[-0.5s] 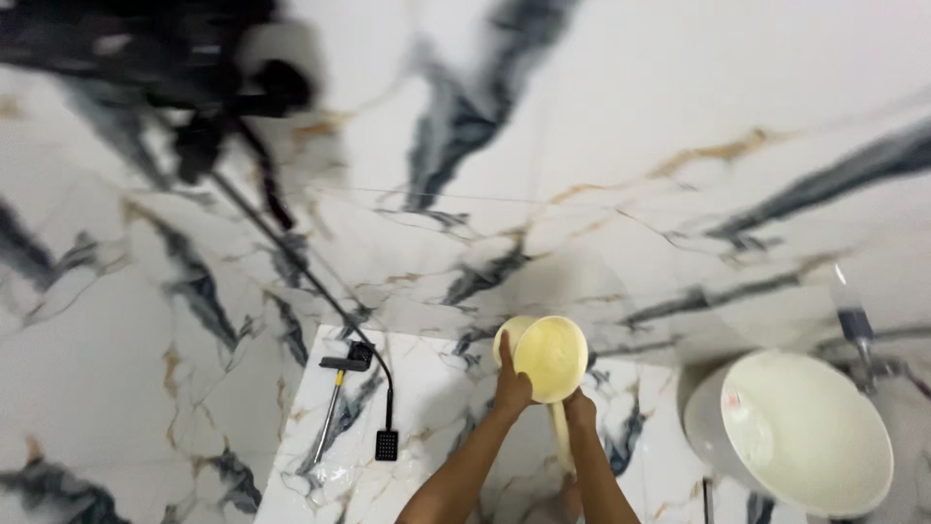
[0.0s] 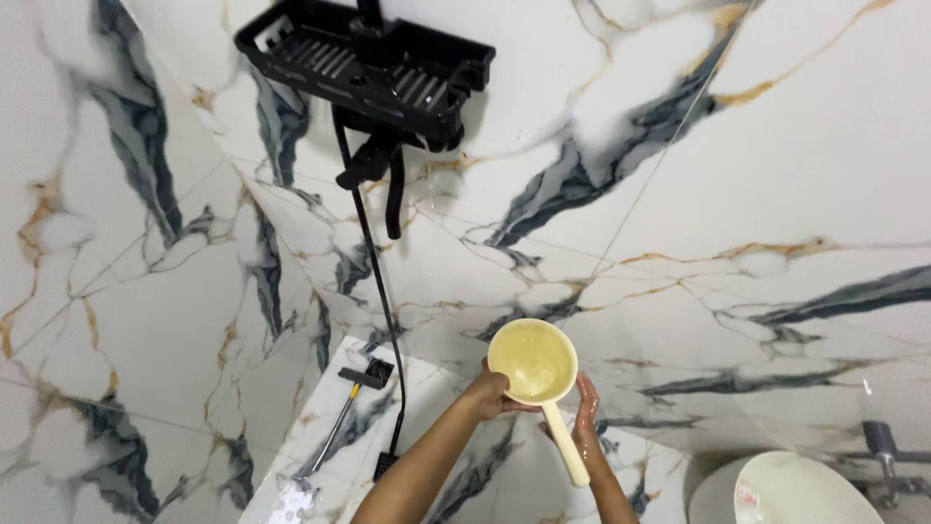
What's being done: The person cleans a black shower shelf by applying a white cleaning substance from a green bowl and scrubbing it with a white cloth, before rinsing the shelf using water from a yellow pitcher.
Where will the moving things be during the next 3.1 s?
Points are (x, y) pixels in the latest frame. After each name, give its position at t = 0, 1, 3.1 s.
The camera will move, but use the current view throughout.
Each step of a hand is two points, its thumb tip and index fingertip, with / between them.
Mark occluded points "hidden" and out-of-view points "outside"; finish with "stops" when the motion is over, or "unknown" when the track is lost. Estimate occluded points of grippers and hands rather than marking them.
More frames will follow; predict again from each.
yellow plastic pitcher: (532, 364) (584, 180) outside
left hand: (514, 377)/(514, 359) (459, 121)/(432, 83) (278, 61)/(274, 44)
right hand: (541, 422)/(580, 378) (769, 134)/(785, 112) outside

